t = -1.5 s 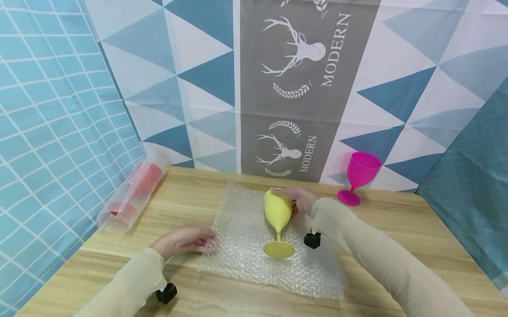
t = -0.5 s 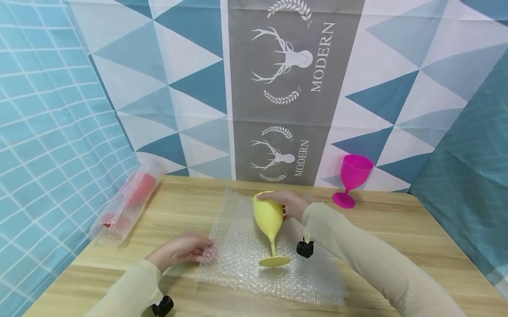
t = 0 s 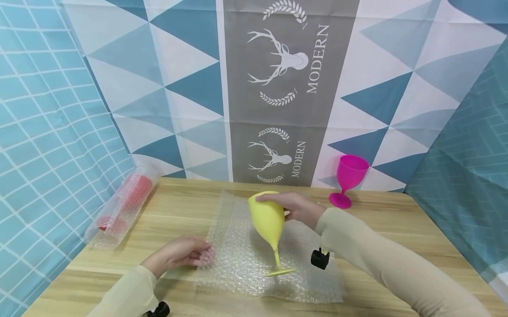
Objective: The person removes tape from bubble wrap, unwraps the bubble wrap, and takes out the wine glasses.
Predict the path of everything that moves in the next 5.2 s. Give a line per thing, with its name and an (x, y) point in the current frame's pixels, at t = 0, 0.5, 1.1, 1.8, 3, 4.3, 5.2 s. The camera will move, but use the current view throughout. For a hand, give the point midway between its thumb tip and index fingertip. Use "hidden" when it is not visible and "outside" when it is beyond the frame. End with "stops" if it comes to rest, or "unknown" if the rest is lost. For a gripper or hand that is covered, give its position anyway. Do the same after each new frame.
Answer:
yellow plastic wine glass: (270, 228) (279, 213) (292, 204) (313, 202) (367, 183) (382, 188) (378, 193)
right hand: (258, 203) (267, 185) (282, 179) (308, 179) (374, 161) (393, 170) (389, 176)

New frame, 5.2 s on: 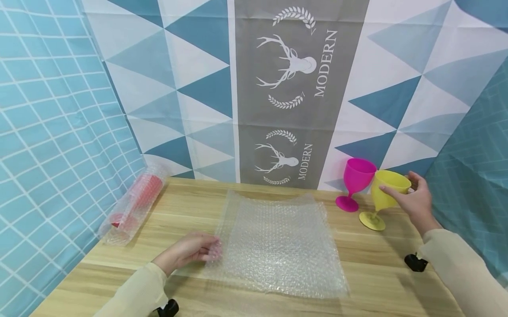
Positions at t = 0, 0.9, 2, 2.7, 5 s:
left hand: (215, 245) (217, 242) (213, 242) (164, 208) (124, 219)
right hand: (397, 179) (377, 187) (333, 247) (332, 257) (323, 262)

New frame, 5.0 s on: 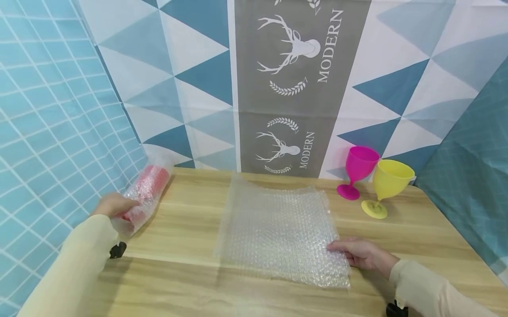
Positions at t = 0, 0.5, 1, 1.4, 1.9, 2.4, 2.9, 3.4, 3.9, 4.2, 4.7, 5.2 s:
red plastic wine glass: (146, 194) (149, 198) (155, 193) (170, 186) (197, 173) (237, 179) (256, 208) (263, 215) (269, 215) (269, 215) (273, 216) (271, 219)
clear bubble wrap sheet: (144, 196) (148, 202) (154, 198) (169, 191) (197, 180) (238, 187) (257, 216) (265, 223) (272, 223) (271, 224) (275, 226) (274, 226)
left hand: (125, 210) (135, 211) (139, 203) (159, 200) (185, 193) (222, 203) (240, 227) (251, 235) (260, 234) (260, 235) (260, 237) (261, 240)
right hand: (325, 251) (326, 253) (326, 253) (326, 253) (326, 253) (326, 253) (326, 253) (326, 253) (326, 252) (326, 251) (326, 251) (344, 217)

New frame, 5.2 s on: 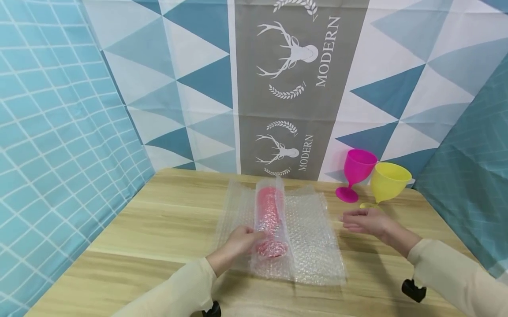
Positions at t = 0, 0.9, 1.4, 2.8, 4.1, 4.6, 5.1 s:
right hand: (341, 219) (295, 198) (277, 193) (265, 199) (272, 194) stops

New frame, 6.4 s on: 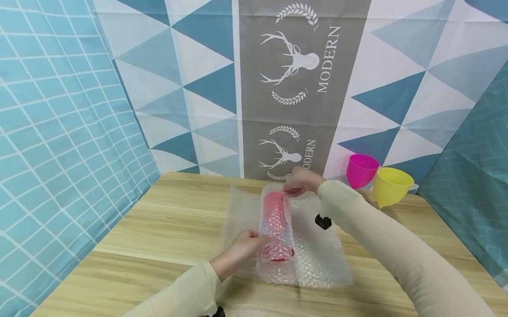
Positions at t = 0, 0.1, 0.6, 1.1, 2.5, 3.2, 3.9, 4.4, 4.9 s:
clear bubble wrap sheet: (277, 231) (277, 231) (278, 230) (281, 231) (288, 232) (290, 232) (287, 233) (281, 233) (277, 234)
left hand: (264, 244) (265, 244) (261, 244) (259, 244) (260, 244) (259, 231) (253, 218) (220, 219) (219, 233)
right hand: (280, 192) (280, 192) (286, 189) (300, 193) (304, 235) (307, 244) stops

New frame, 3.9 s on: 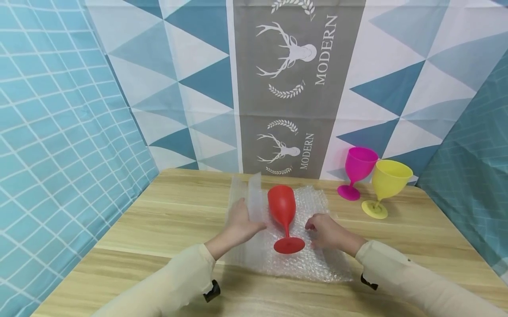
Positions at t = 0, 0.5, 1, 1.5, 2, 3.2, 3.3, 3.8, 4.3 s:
clear bubble wrap sheet: (286, 228) (280, 228) (276, 229) stops
left hand: (251, 214) (218, 215) (218, 229) (222, 236) stops
right hand: (306, 240) (305, 241) (305, 241) (305, 240) (305, 239) (299, 237) (297, 233) (285, 206) (278, 191)

